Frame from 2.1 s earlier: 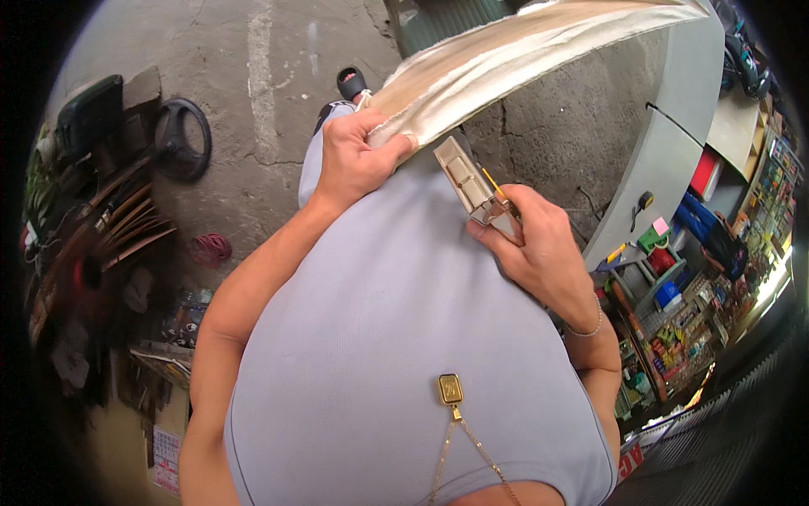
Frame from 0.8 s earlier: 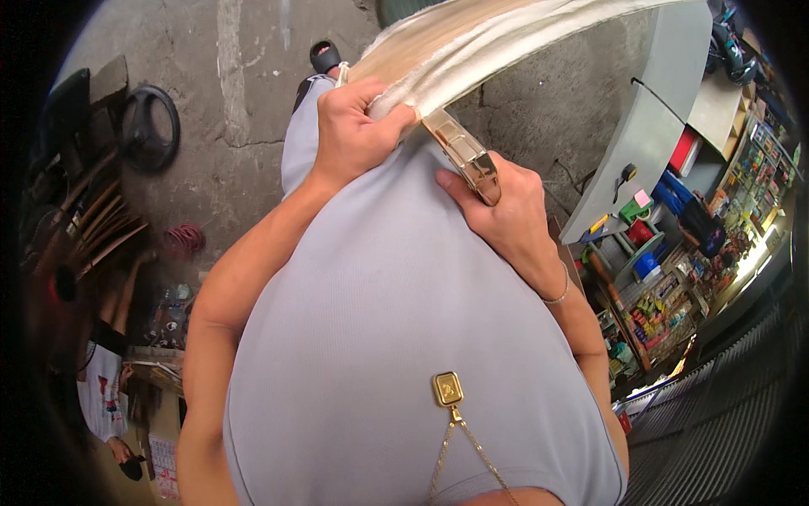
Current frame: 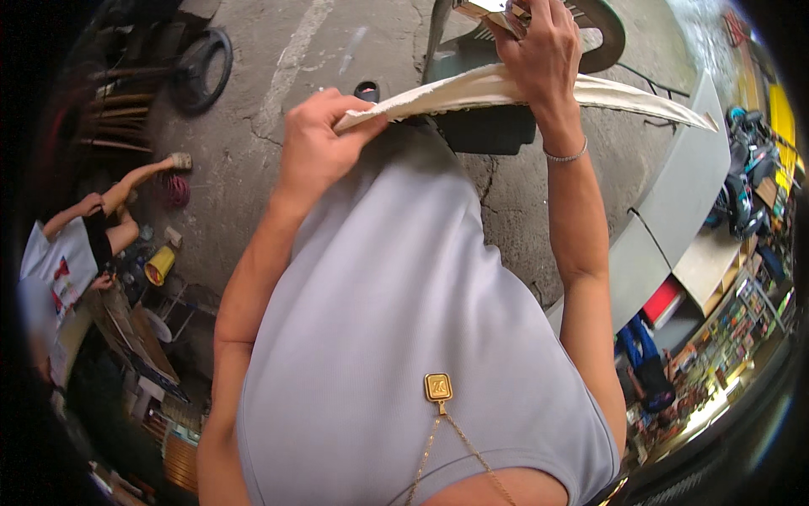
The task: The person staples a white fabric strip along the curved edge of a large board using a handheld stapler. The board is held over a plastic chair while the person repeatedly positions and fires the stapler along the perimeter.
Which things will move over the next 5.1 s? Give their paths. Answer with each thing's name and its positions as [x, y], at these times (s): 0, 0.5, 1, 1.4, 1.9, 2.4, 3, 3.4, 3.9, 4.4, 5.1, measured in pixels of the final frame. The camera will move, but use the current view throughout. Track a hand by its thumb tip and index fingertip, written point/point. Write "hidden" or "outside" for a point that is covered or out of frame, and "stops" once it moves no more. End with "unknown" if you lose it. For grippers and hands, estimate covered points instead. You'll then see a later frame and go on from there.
large canvas-covered wooden board with white fabric edge: [506, 89] [515, 91] [516, 96] [499, 88] [533, 94] [491, 116] [478, 120] [463, 119] [460, 118] [473, 101] [507, 94]
chrome staple gun: [490, 13] hidden hidden hidden [495, 89] [422, 213] [412, 210] [405, 215] [404, 212] [447, 178] [493, 22]
left hand: [373, 123]/[367, 103] [360, 89]/[348, 72] [355, 88]/[349, 75] [358, 85]/[342, 84] [379, 135]/[374, 130] [387, 148]/[377, 147] [384, 155]/[379, 153] [382, 155]/[377, 152] [379, 154]/[376, 151] [384, 136]/[378, 132] [352, 113]/[356, 94]
right hand: [502, 21]/outside outside outside [488, 7]/outside [507, 125]/[538, 88] [400, 245]/[431, 234] [385, 239]/[418, 242] [375, 241]/[411, 245] [372, 231]/[410, 239] [414, 215]/[441, 215] [489, 19]/outside

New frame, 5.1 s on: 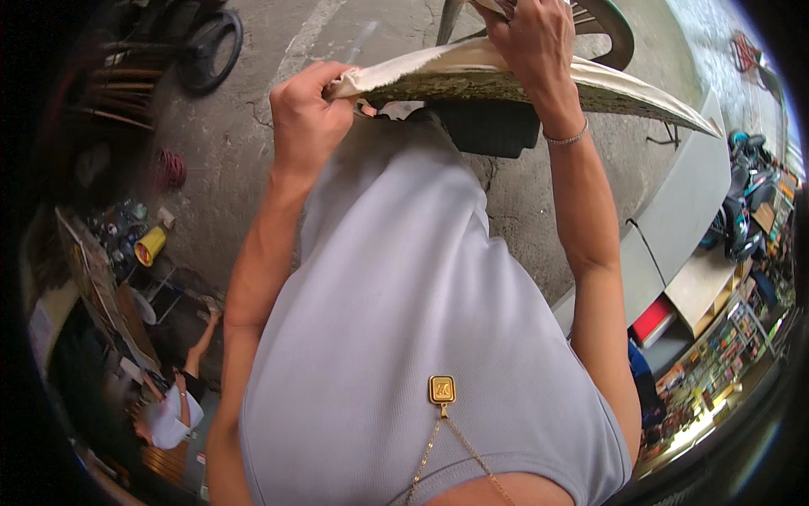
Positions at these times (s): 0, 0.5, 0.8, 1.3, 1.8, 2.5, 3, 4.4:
large canvas-covered wooden board with white fabric edge: [506, 76] [514, 79] [512, 79] [489, 70] [468, 96] [446, 96] [436, 92] [481, 85]
chrome staple gun: [496, 8] [492, 9] [490, 11] [486, 12] [417, 175] [387, 179] [386, 179] hidden
left hand: [350, 85]/[356, 67] [341, 60]/[347, 44] [350, 52]/[342, 46] [359, 68]/[338, 80] [368, 117]/[357, 120] [367, 120]/[358, 121] [362, 117]/[356, 120] [330, 78]/[322, 69]
right hand: [492, 6]/outside [489, 0]/outside [489, 2]/outside [504, 13]/outside [408, 210]/[432, 183] [363, 207]/[390, 202] [356, 193]/[387, 205] outside

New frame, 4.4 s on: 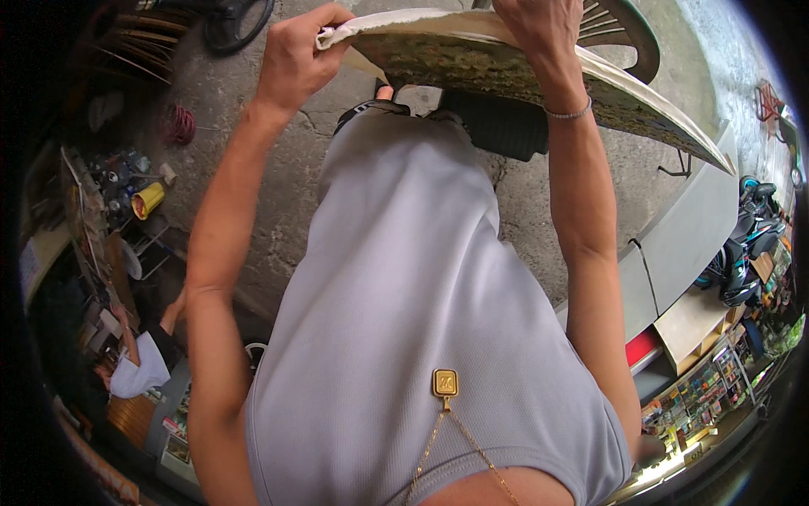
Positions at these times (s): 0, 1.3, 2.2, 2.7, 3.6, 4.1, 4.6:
large canvas-covered wooden board with white fabric edge: [506, 61] [479, 57] [475, 64] [469, 67] [442, 58] [433, 76] [444, 79]
chrome staple gun: hidden outside [392, 143] [391, 151] hidden hidden [426, 134]
left hand: [355, 30]/[349, 21] [369, 51]/[362, 50] [393, 76]/[386, 81] [388, 84]/[384, 87] [380, 97]/[377, 76] [368, 112]/[366, 86] [364, 108]/[398, 113]
right hand: outside [512, 14]/outside [358, 178]/[398, 172] [360, 177]/[396, 177] [510, 42]/[541, 21] [478, 44]/[508, 23] [436, 165]/[466, 131]

